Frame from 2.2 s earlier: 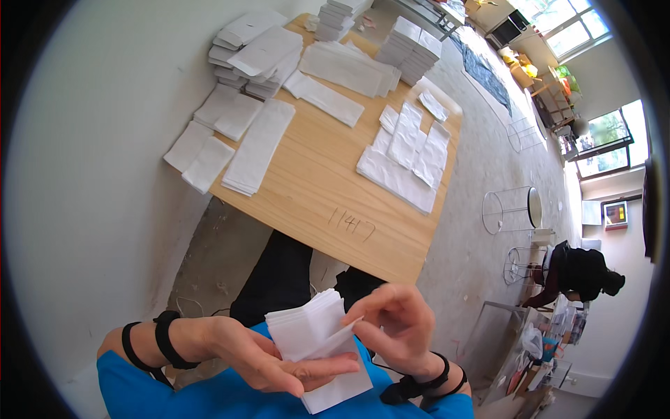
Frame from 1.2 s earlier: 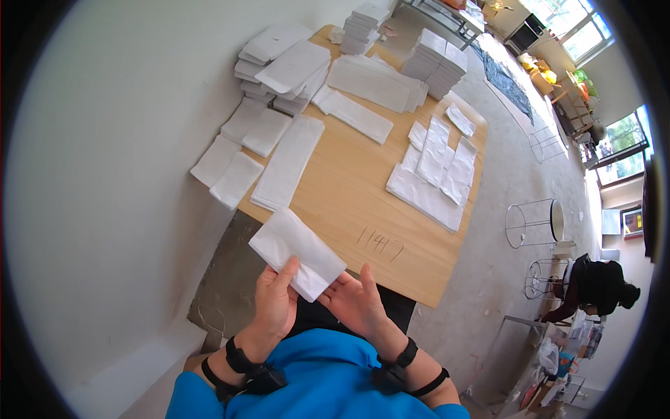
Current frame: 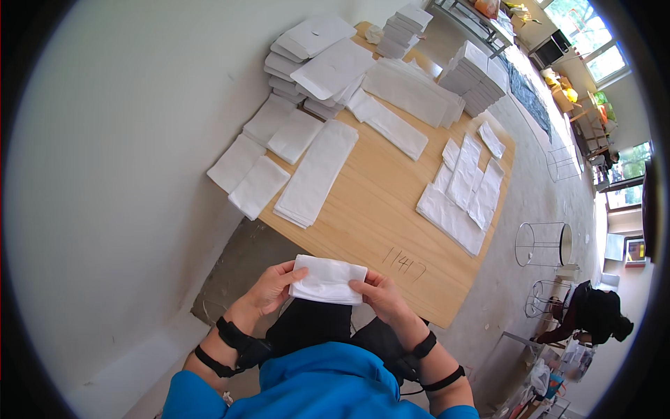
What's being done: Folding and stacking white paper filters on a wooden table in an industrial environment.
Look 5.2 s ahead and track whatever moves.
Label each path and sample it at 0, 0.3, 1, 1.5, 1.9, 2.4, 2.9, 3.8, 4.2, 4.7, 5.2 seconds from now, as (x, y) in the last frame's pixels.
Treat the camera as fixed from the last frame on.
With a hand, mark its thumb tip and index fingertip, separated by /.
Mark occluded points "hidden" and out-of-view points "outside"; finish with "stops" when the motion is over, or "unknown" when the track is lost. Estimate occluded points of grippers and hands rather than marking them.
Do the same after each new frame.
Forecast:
bundle of folded white paper filters: (329, 280) (331, 265) (332, 267) (282, 238) (267, 209) (266, 202) (331, 149) (327, 150) stops
stack of long white paper filters: (316, 173) (316, 173) (316, 173) (316, 173) (319, 169) (329, 172) (365, 220) (362, 220) (365, 221) (357, 221) (354, 238)
left hand: (304, 267)/(313, 264) (282, 248)/(298, 246) (312, 277)/(316, 273) (262, 258)/(266, 253) (243, 238)/(245, 231) (241, 234)/(243, 226) (316, 167)/(317, 170) (308, 159)/(300, 165) (297, 172)/(286, 176) (312, 260)/(291, 251) (324, 268)/(323, 263)
right hand: (351, 280)/(346, 272) (355, 272)/(350, 263) (355, 268)/(350, 263) (334, 199)/(339, 187) (300, 197)/(297, 172) (310, 189)/(308, 174) (345, 240)/(346, 219) (342, 239)/(343, 216) (343, 239)/(346, 216) (384, 189)/(392, 174) (381, 253)/(381, 258)

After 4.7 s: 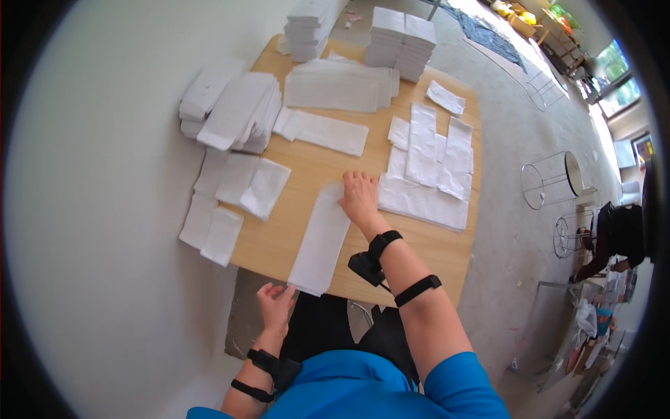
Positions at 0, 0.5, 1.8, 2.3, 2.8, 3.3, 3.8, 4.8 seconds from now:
stack of long white paper filters: (322, 239) (326, 254) (395, 253) (404, 237) (413, 240) stops
long white paper filter: hidden hidden hidden hidden (401, 229) (384, 283) (391, 278) (393, 281)
left hand: (292, 287)/(274, 283) (306, 291)/(307, 286) (353, 247)/(346, 239) (358, 224)/(354, 218) (363, 225)/(361, 224) (337, 267)/(337, 270) (347, 274)/(341, 269) (344, 279)/(337, 269)
right hand: (342, 198)/(345, 180) (355, 262)/(360, 265) (434, 258)/(434, 258) (440, 243)/(442, 246) (416, 262)/(407, 260) (435, 283)/(433, 281) (360, 283)/(364, 275) (369, 269)/(369, 272)

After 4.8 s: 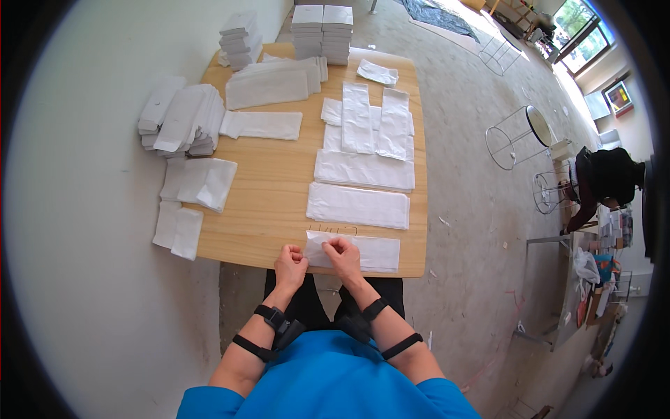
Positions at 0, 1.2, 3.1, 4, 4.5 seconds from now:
long white paper filter: hidden (435, 238) (366, 238) (363, 234) (354, 270)
left hand: (305, 258)/(298, 250) (311, 278)/(327, 245) (329, 257)/(320, 250) (351, 253)/(351, 246) (309, 246)/(318, 243)
right hand: (325, 243)/(327, 246) (475, 232)/(473, 232) (395, 213)/(401, 211) (387, 221)/(399, 200) (382, 284)/(374, 276)

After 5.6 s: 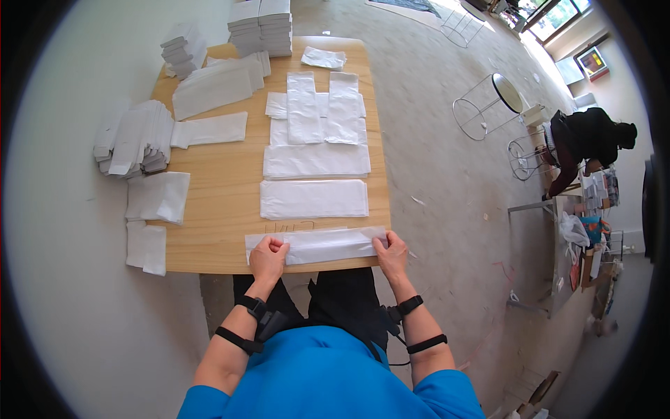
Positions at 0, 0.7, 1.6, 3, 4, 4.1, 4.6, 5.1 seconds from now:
long white paper filter: (293, 248) (293, 248) (293, 248) (288, 250) (284, 251) (285, 251) (285, 252) (311, 244)
left hand: (288, 244)/(280, 247) (289, 245)/(280, 248) (251, 254)/(234, 251) (244, 252)/(240, 257) (246, 250)/(242, 254) (246, 250)/(241, 254) (266, 247)/(258, 249) (316, 256)/(314, 252)
right hand: (376, 238)/(379, 236) (382, 236)/(385, 233) (314, 260)/(314, 247) (320, 267)/(326, 249) (319, 270)/(322, 257) (319, 270)/(322, 257) (309, 263)/(315, 255) (327, 248)/(326, 251)

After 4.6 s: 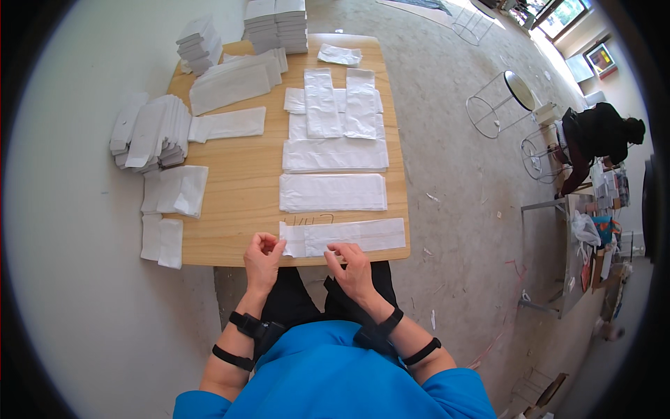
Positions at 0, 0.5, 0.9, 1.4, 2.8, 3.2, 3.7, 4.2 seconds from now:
long white paper filter: (309, 240) (322, 236) (321, 236) (319, 237) (326, 238) stops
left hand: (283, 241)/(275, 243) (333, 250)/(331, 246) (319, 245)/(322, 241) (322, 245)/(325, 241) (337, 244)/(342, 238) (341, 244)/(347, 238) (338, 246)/(345, 239) (334, 245)/(340, 239)
right hand: (327, 257)/(333, 248) (344, 242)/(343, 245) (342, 243)/(350, 247) (342, 245)/(348, 248) (352, 245)/(353, 248) (354, 243)/(355, 246) (380, 248)/(377, 237) (371, 247)/(370, 236)

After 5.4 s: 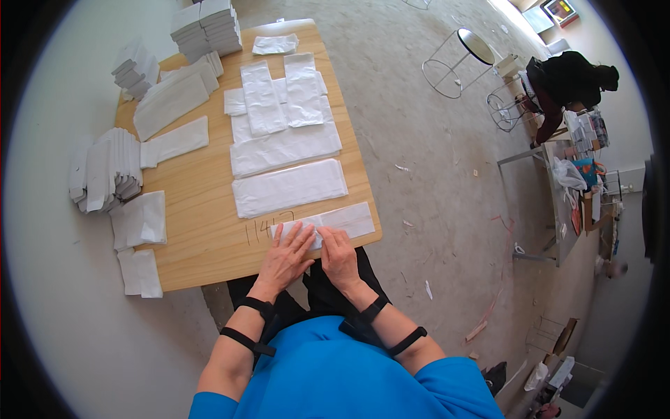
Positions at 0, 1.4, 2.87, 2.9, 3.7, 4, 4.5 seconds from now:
long white paper filter: (296, 234) (296, 238) (292, 236) (292, 237) (294, 234) (293, 233) (275, 243)
left hand: (310, 262)/(314, 234) (285, 261)/(274, 242) (251, 229)/(270, 230) (252, 230)/(270, 230) (295, 231)/(301, 234) (300, 233)/(299, 236) (235, 247)/(238, 249)
right hand: (327, 243)/(322, 229) (318, 242)/(316, 225) (311, 242)/(311, 227) (312, 242)/(312, 227) (321, 237)/(328, 240) (303, 249)/(308, 245) (325, 238)/(324, 230)

